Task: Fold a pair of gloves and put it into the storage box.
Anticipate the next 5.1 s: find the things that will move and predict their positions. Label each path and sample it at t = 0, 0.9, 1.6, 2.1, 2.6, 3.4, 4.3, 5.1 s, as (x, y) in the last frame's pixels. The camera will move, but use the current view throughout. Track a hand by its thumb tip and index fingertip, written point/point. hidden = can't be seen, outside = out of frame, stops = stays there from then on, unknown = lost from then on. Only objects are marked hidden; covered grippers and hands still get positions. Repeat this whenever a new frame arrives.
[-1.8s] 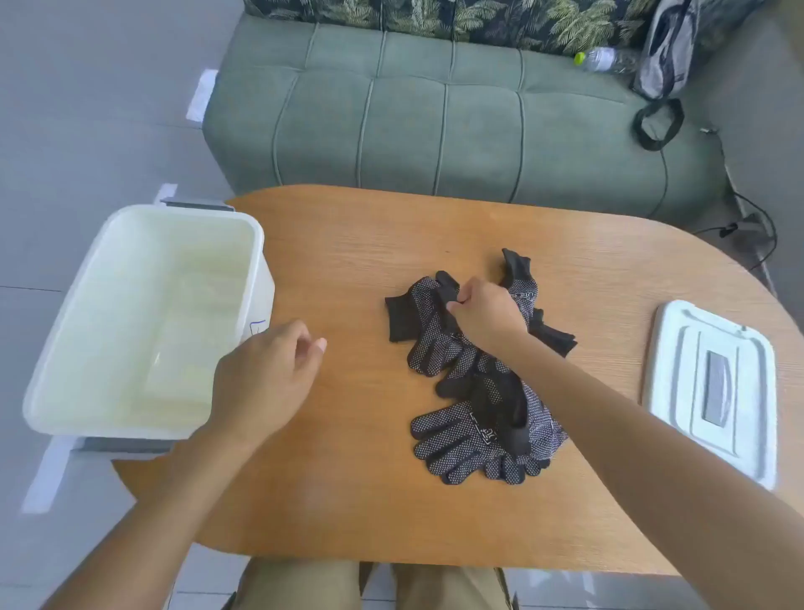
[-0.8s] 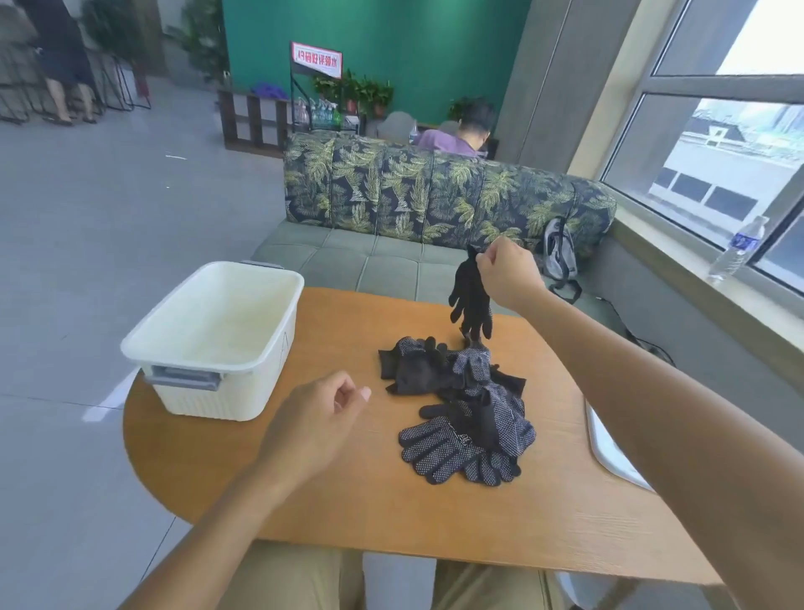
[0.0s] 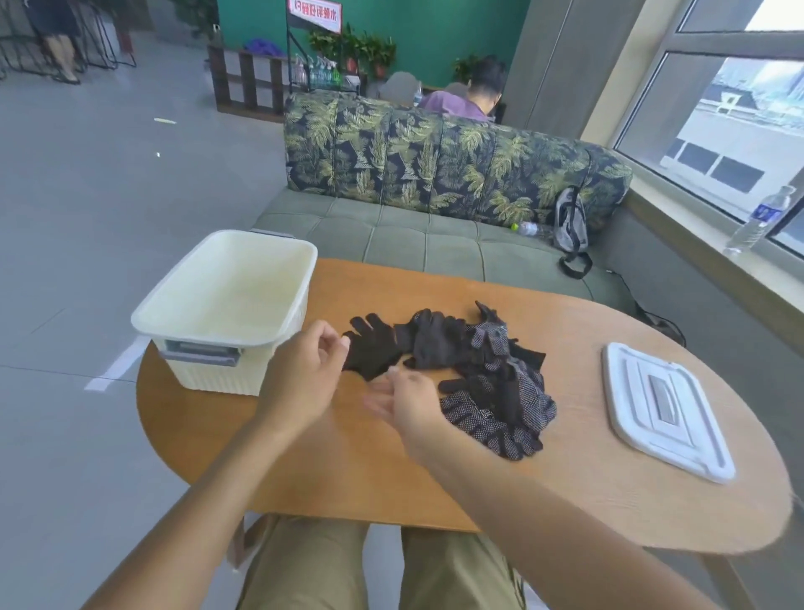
black dotted work glove: hidden (521, 383) (516, 304) (410, 298) (364, 298) (357, 304) (355, 384) (362, 370)
left hand: (343, 336)/(338, 351) (375, 442)/(363, 451) (372, 431)/(363, 446) (364, 429)/(362, 424) (368, 392)/(361, 366) (373, 403)/(366, 370) (327, 358)/(334, 360) (350, 351)/(355, 351)
right hand: (391, 375)/(384, 380) (509, 392)/(514, 390) (537, 264)/(546, 277) (434, 267)/(430, 273) (385, 268)/(385, 279) (378, 273)/(374, 280) (374, 370)/(367, 368) (375, 351)/(366, 342)

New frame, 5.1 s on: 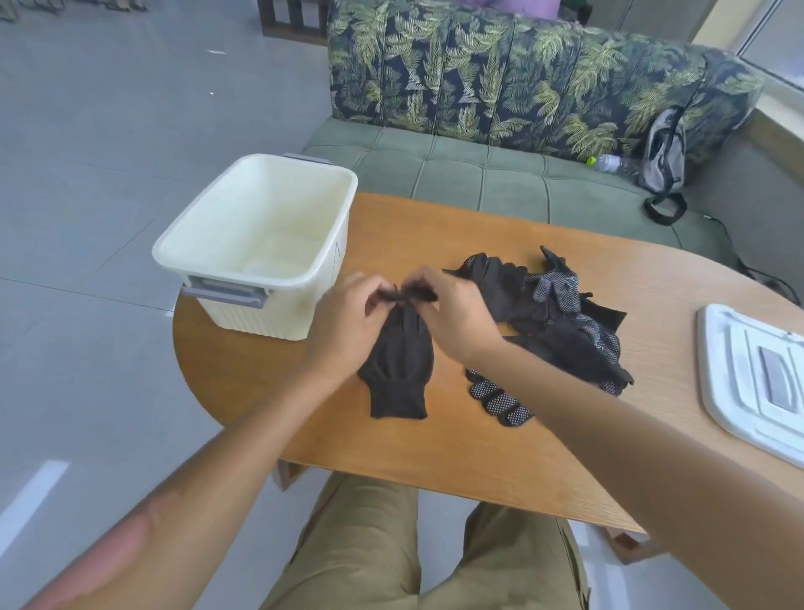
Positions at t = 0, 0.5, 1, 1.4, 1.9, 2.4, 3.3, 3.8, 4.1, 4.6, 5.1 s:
black dotted work glove: (398, 384) (398, 384) (398, 384) (398, 384) (398, 384) (398, 384) (387, 404) (386, 400) (384, 394) (382, 388) (381, 374)
black dotted work glove: (403, 321) (393, 348) (396, 346) (398, 352) (399, 353) (398, 354) (398, 351) (399, 350) (398, 348) (399, 346) (396, 338)
left hand: (390, 298)/(395, 298) (371, 397)/(384, 384) (368, 381)/(387, 357) (365, 391)/(384, 364) (369, 397)/(377, 359) (370, 400)/(377, 360) (385, 384)/(375, 380) (386, 375)/(376, 369) (387, 375)/(383, 374) (387, 373)/(386, 363) (380, 353)/(377, 341)
right hand: (419, 300)/(408, 289) (427, 390)/(408, 372) (438, 389)/(406, 354) (437, 398)/(411, 368) (430, 418)/(409, 380) (415, 409)/(411, 390) (411, 384)/(416, 380) (409, 379)/(423, 369) (408, 398)/(412, 378) (419, 376)/(423, 370) (413, 346)/(425, 343)

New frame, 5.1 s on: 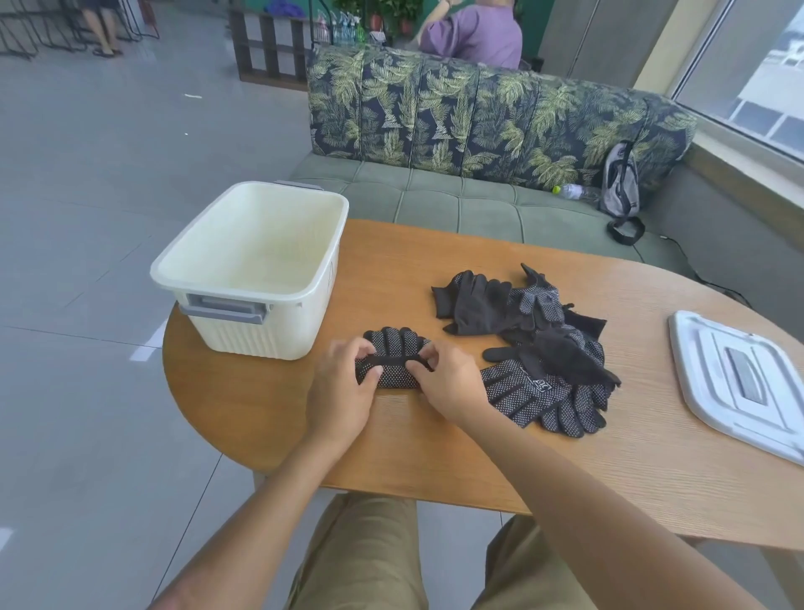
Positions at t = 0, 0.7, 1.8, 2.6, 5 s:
left hand: (378, 368)/(375, 355) (385, 386)/(381, 357) (380, 353)/(369, 351) (382, 352)/(387, 342) (235, 322)/(246, 317)
right hand: (410, 359)/(421, 356) (419, 379)/(407, 361) (401, 349)/(411, 342) (403, 353)/(402, 343) (287, 322)/(284, 320)

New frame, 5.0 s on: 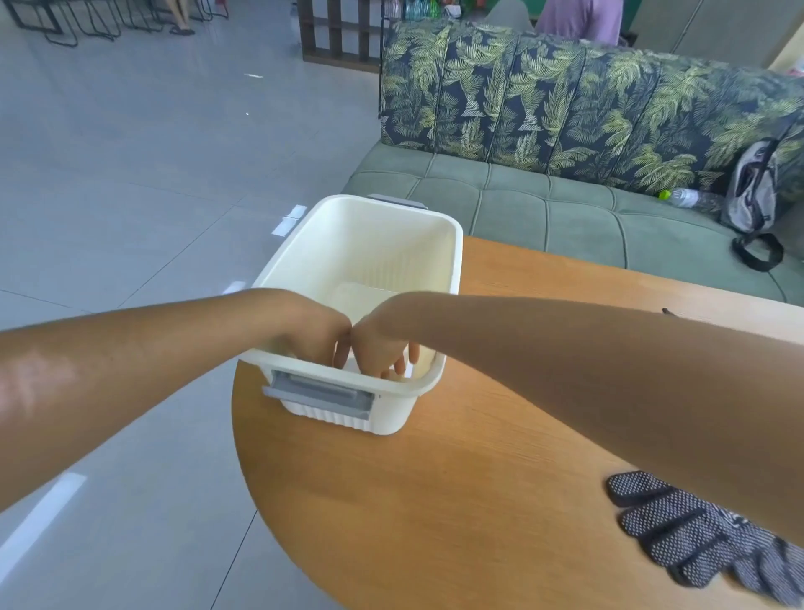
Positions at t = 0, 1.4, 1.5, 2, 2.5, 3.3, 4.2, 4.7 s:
black dotted work glove: (621, 368) (621, 368) (621, 368) (618, 364) (625, 364) (591, 338) (564, 476) (564, 476)
black dotted work glove: hidden hidden hidden hidden hidden (725, 423) (725, 423) (656, 377)
left hand: (319, 383)/(329, 372) (548, 491)/(530, 480) (545, 482)/(527, 476) (529, 468)/(513, 482) (537, 468)/(515, 484) (528, 460)/(512, 477) (528, 459)/(524, 451) (512, 469)/(526, 457)
right hand: (380, 385)/(377, 382) (757, 489)/(740, 446) (757, 486)/(751, 438) (641, 431)/(625, 396) (679, 367)/(667, 354) (630, 290)/(630, 315) (584, 378)/(576, 377) (583, 370)/(583, 366)

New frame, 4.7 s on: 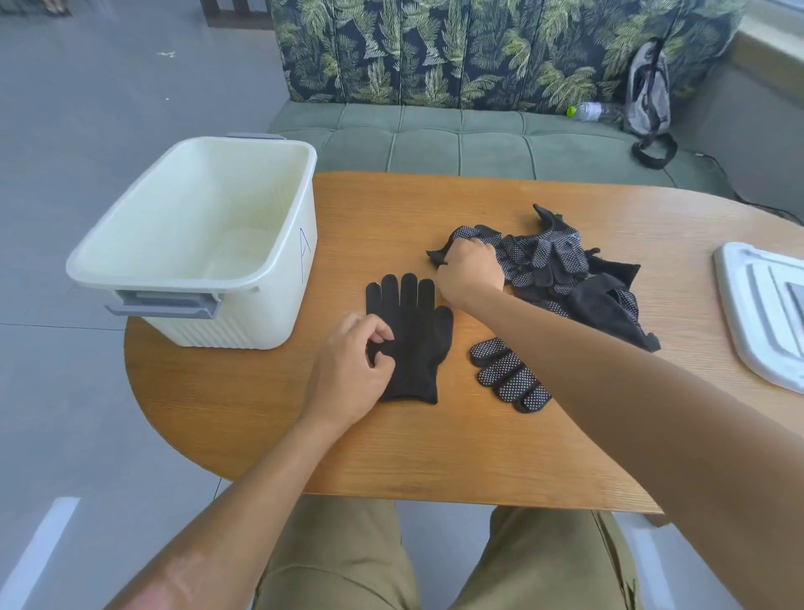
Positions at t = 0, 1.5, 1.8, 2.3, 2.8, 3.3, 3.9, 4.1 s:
black dotted work glove: (470, 244) (413, 201) (381, 247) stops
black dotted work glove: hidden (478, 259) (449, 273) (463, 226) (434, 217) (396, 206) (394, 309) (387, 321)
left hand: (382, 354)/(390, 340) (378, 344)/(394, 356) (377, 345)/(393, 356) (377, 342)/(394, 356) (371, 344)/(384, 344) (375, 344)/(382, 347) (375, 343)/(382, 339) (360, 332)/(367, 315)
right hand: (451, 265)/(455, 264) (448, 148)/(443, 133) (450, 258)/(450, 250) (470, 224)/(457, 225) (447, 176)/(445, 160) (418, 152)/(427, 153) (410, 278)/(402, 267) (404, 320)/(400, 309)

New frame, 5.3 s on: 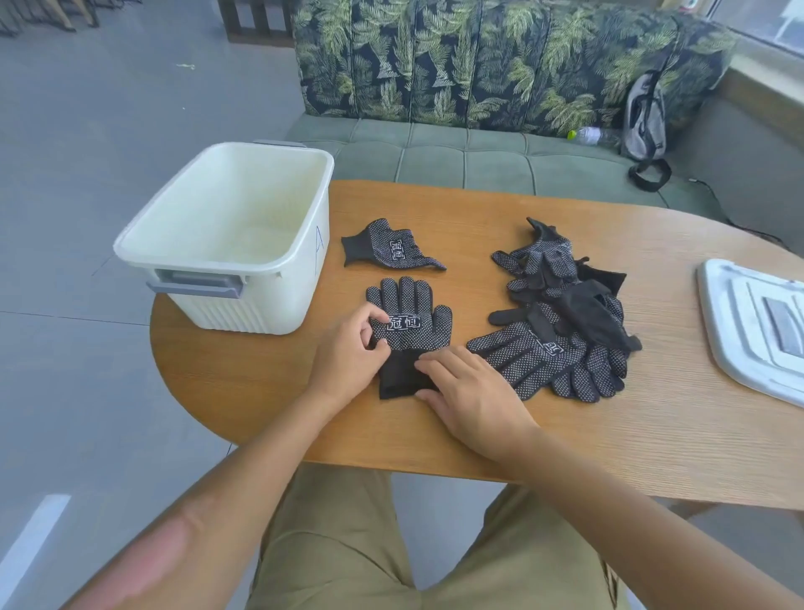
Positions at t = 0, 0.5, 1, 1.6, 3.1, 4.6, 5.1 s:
black dotted work glove: (400, 390) (410, 383) (419, 364) (415, 359) (412, 334) stops
black dotted work glove: (407, 330) (411, 332) (416, 329) (411, 325) (409, 312) (403, 319) (404, 321)
left hand: (383, 341)/(388, 325) (390, 390)/(395, 361) (402, 361)/(397, 359) (400, 349)/(394, 337) (394, 318)/(379, 307) (394, 322)/(379, 324) (395, 323)/(384, 311)
right hand: (421, 391)/(423, 369) (433, 372)/(437, 366) (432, 374)/(441, 366) (434, 349)/(439, 331) (425, 320)/(438, 309) (413, 320)/(423, 314) (407, 323)/(414, 308)

